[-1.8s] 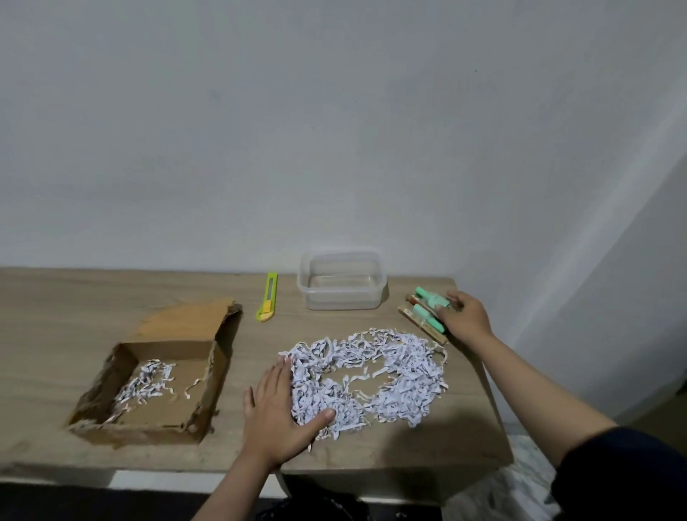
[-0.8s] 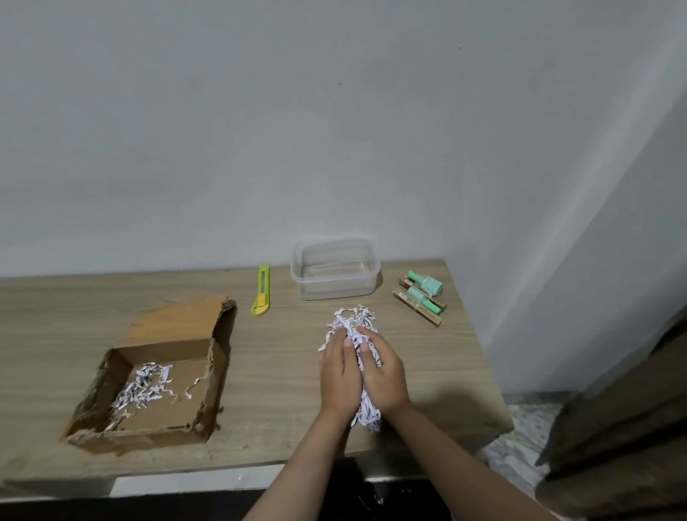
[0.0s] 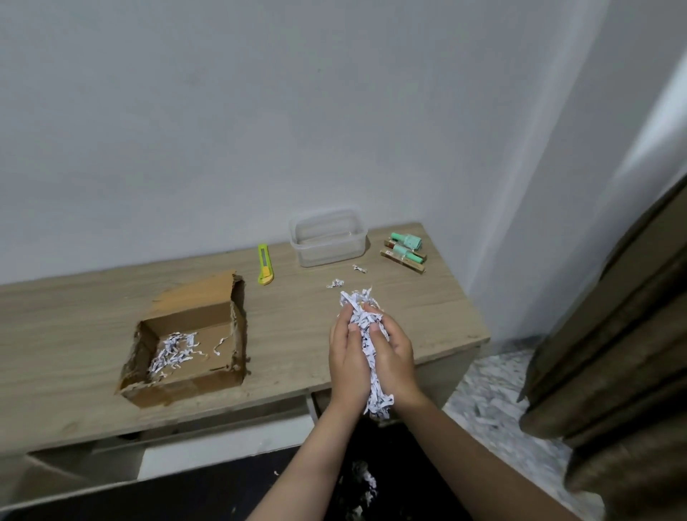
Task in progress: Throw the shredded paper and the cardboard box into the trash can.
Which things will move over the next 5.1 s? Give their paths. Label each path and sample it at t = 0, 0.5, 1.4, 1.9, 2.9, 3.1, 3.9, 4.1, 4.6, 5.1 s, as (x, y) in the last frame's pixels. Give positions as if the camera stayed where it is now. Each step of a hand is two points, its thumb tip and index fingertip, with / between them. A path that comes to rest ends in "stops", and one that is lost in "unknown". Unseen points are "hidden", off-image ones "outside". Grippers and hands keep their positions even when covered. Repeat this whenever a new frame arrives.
pile of white shredded paper: (368, 346) (361, 453) (355, 490) (354, 482) stops
small clump of paper shreds: (336, 284) (336, 284) (336, 284) (336, 284) (336, 284) (336, 284) (371, 290) (373, 308) hidden hidden
left hand: (352, 326)/(351, 307) (335, 448)/(342, 422) (341, 438)/(349, 446) (339, 434)/(343, 440) (336, 326)/(312, 306) (337, 325)/(313, 307) (336, 326)/(313, 309) (336, 329)/(313, 310) (324, 354)/(312, 323) (324, 354)/(313, 324)
right hand: (368, 325)/(356, 308) (353, 457)/(341, 431) (356, 445)/(356, 439) (371, 427)/(367, 428) (337, 298)/(350, 261) (330, 295)/(328, 278) (373, 287)/(371, 283) (375, 309)/(374, 303) (345, 424)/(344, 418) (380, 311)/(377, 298)

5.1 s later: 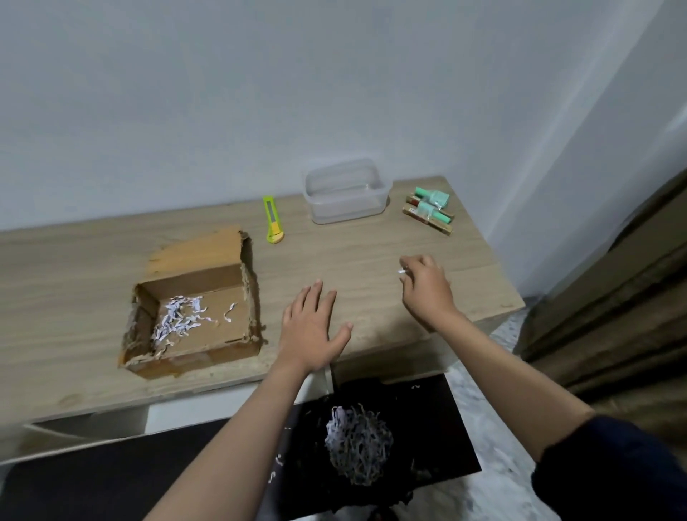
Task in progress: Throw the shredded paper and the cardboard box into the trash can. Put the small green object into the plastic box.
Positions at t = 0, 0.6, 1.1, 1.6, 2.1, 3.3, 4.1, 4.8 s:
brown cardboard box: (195, 314) (195, 314) (195, 314) (222, 308) (238, 304) (405, 383) (368, 420) (368, 420)
left hand: (348, 323)/(333, 290) (351, 322)/(333, 290) (260, 329)/(264, 310) (159, 368)/(134, 311) (162, 362)/(133, 314) (379, 506)/(350, 429) (358, 464)/(330, 409) (350, 278)/(337, 264)
right hand: (407, 276)/(403, 261) (391, 354)/(387, 353) (320, 341)/(314, 338) (214, 254)/(246, 245) (236, 242)/(221, 253) (429, 453)/(448, 400) (393, 409)/(406, 371) (421, 263)/(428, 238)

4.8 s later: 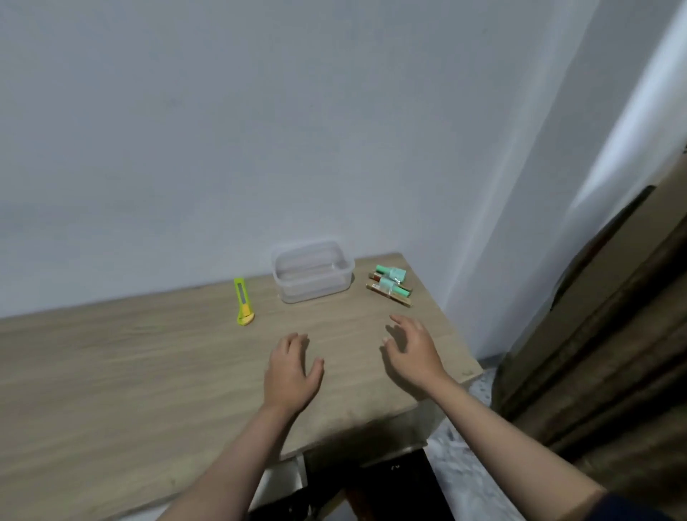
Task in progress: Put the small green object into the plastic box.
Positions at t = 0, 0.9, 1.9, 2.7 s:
small green and brown bundle: (390, 284) (384, 281) (321, 230) (300, 272)
left hand: (320, 357)/(307, 343) (332, 333)/(312, 315) stops
right hand: (385, 338)/(389, 314) (379, 295)/(375, 265) (319, 250)/(309, 214) (299, 281)/(288, 264)

